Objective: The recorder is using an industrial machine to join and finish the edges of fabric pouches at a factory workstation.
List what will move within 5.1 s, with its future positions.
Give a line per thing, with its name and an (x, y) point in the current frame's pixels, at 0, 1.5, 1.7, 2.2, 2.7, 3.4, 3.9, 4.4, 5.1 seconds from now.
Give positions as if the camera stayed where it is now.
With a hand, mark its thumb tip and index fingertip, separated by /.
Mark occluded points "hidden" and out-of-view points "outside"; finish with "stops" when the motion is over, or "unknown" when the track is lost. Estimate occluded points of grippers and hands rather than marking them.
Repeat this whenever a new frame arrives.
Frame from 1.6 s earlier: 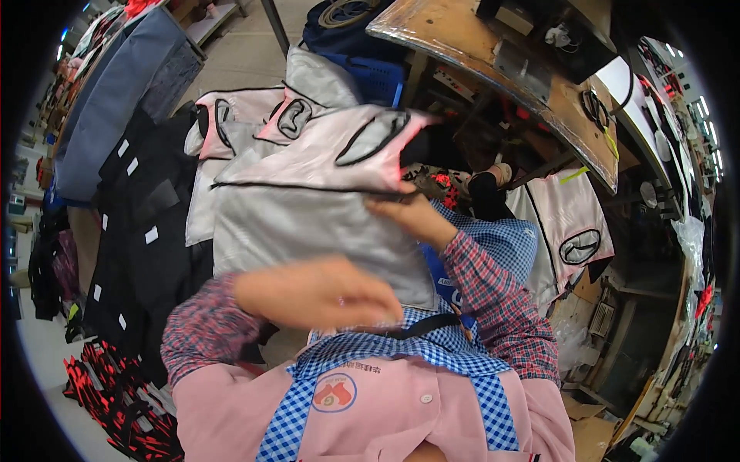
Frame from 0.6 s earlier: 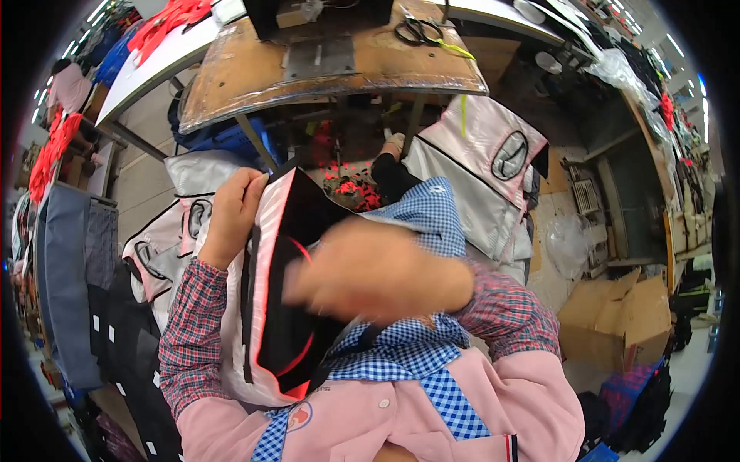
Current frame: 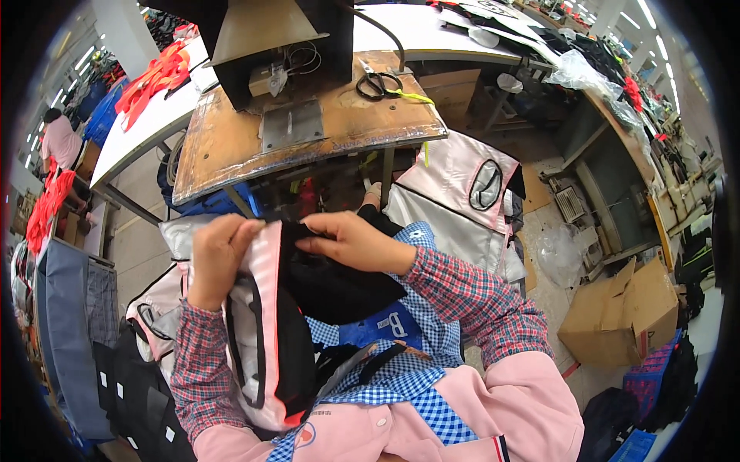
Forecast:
pink and silver fabric pouch: (275, 318) (280, 250) (280, 246) (229, 337) (208, 363) (248, 249) (266, 205) (271, 193) (279, 238)
left hand: (255, 223)/(247, 229) (260, 104)/(243, 120) (239, 100)/(227, 118) (181, 178)/(182, 206) (89, 338)/(95, 302) (228, 166)/(214, 182) (255, 127)/(240, 140) (253, 110)/(238, 126) (255, 142)/(238, 170)
right hand: (303, 248)/(294, 234) (288, 95)/(290, 102) (307, 74)/(306, 81) (242, 288)/(198, 312) (175, 280)/(164, 245) (290, 150)/(284, 157) (289, 108)/(295, 120) (290, 90)/(293, 100) (304, 186)/(301, 147)

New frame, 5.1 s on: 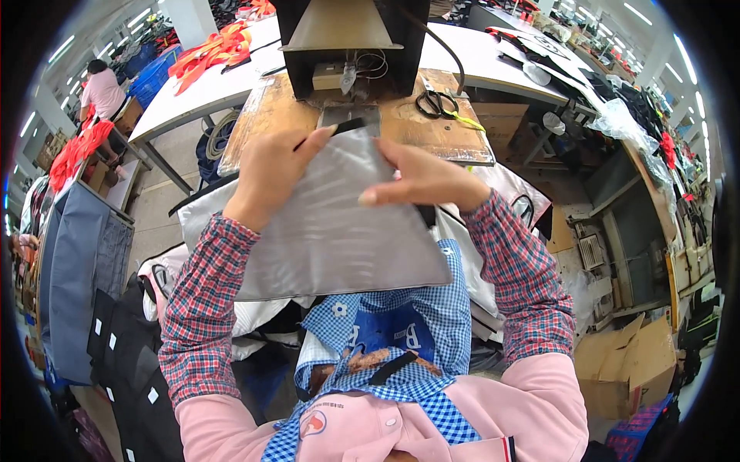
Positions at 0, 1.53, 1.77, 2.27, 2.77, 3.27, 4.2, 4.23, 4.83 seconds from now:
pink and silver fabric pouch: (330, 225) (405, 283) (402, 262) (394, 230) (399, 225) (418, 295) (380, 293) (376, 290) (387, 215)
left hand: (327, 130)/(301, 153) (323, 148)/(332, 158) (338, 120)/(345, 139) (334, 88)/(343, 103) (328, 78)/(337, 90) (360, 333)/(390, 324) (362, 235)/(379, 216) (353, 226)/(372, 204) (339, 122)/(341, 140)
right hand: (366, 181)/(365, 145) (381, 154)/(387, 163) (372, 135)/(381, 144) (375, 102)/(377, 105) (381, 97)/(378, 96) (376, 193)/(383, 194) (411, 227)/(433, 224) (406, 225)/(430, 223) (392, 148)/(409, 152)

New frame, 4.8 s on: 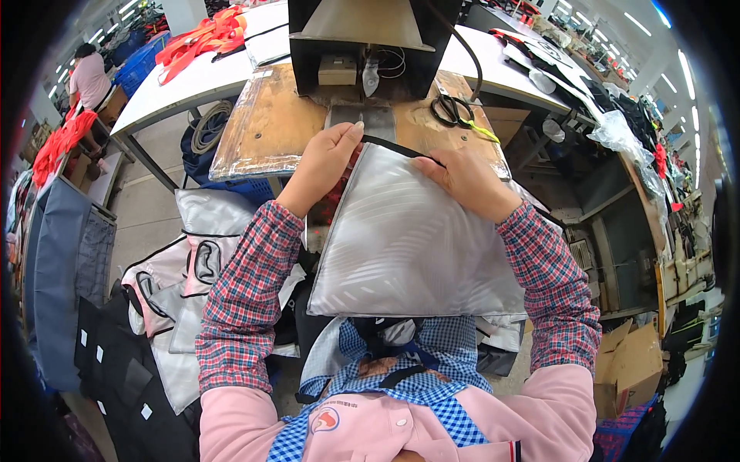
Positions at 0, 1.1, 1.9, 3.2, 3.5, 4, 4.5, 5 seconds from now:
pink and silver fabric pouch: (410, 237) (405, 200) (406, 200) (605, 193) (492, 231) (487, 226) stops
pink and silver fabric pouch: (212, 254) (212, 254) (212, 254) (212, 254) (212, 254) (217, 297) (211, 323) (238, 416)
left hand: (360, 129)/(359, 149) (359, 85)/(363, 105) (358, 80)/(356, 97) (348, 329)/(342, 322) (268, 319)/(266, 320) (226, 323)/(233, 327) (122, 328)/(128, 308) (312, 453)/(318, 450)
right hand: (420, 163)/(434, 166) (416, 116)/(428, 125) (416, 111)/(431, 122) (659, 189)/(663, 176) (498, 242)/(501, 244) (435, 269)/(439, 267) (344, 243)/(334, 267) (310, 308)/(297, 290)

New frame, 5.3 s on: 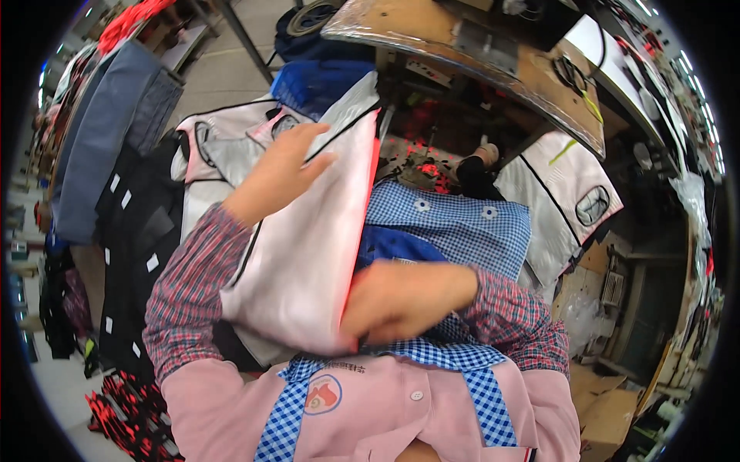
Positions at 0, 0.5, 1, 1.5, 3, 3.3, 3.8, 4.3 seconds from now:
pink and silver fabric pouch: (306, 237) (348, 264) (351, 258) (357, 236) (414, 136) (414, 136) (421, 134) (413, 125)
left hand: (329, 158)/(325, 134) (405, 185)/(399, 181) (397, 147)/(390, 151) (438, 101)/(417, 103) (489, 14)/(472, 14) (487, 10)/(470, 11) (487, 9)/(470, 9) (478, 0)/(459, 3)
right hand: (375, 338)/(349, 338) (381, 388)/(369, 386) (474, 172)/(482, 120) (475, 142)/(467, 132) (518, 20)/(518, 25) (517, 18)/(517, 23) (514, 18)/(514, 22) (543, 17)/(542, 23)

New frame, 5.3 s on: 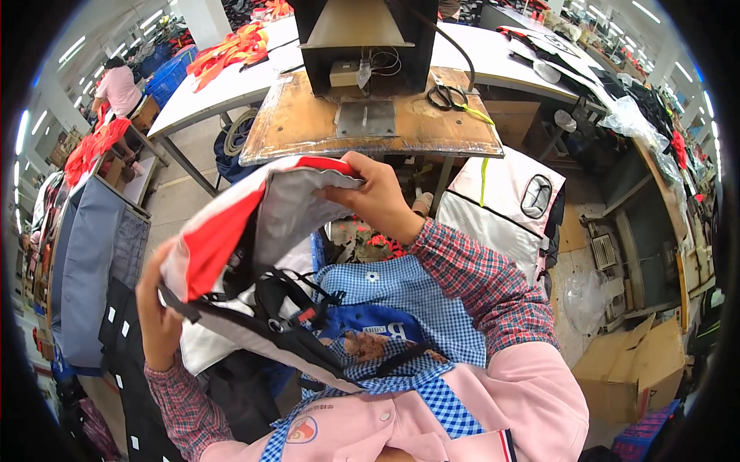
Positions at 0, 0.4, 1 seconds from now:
pink and silver fabric pouch: (260, 260) (285, 250) (319, 187)
left hand: (172, 306)/(174, 251) (284, 159)/(271, 159) (320, 112)/(299, 128)
right hand: (324, 197)/(332, 181) (366, 238)/(358, 210) (367, 100)/(366, 110)

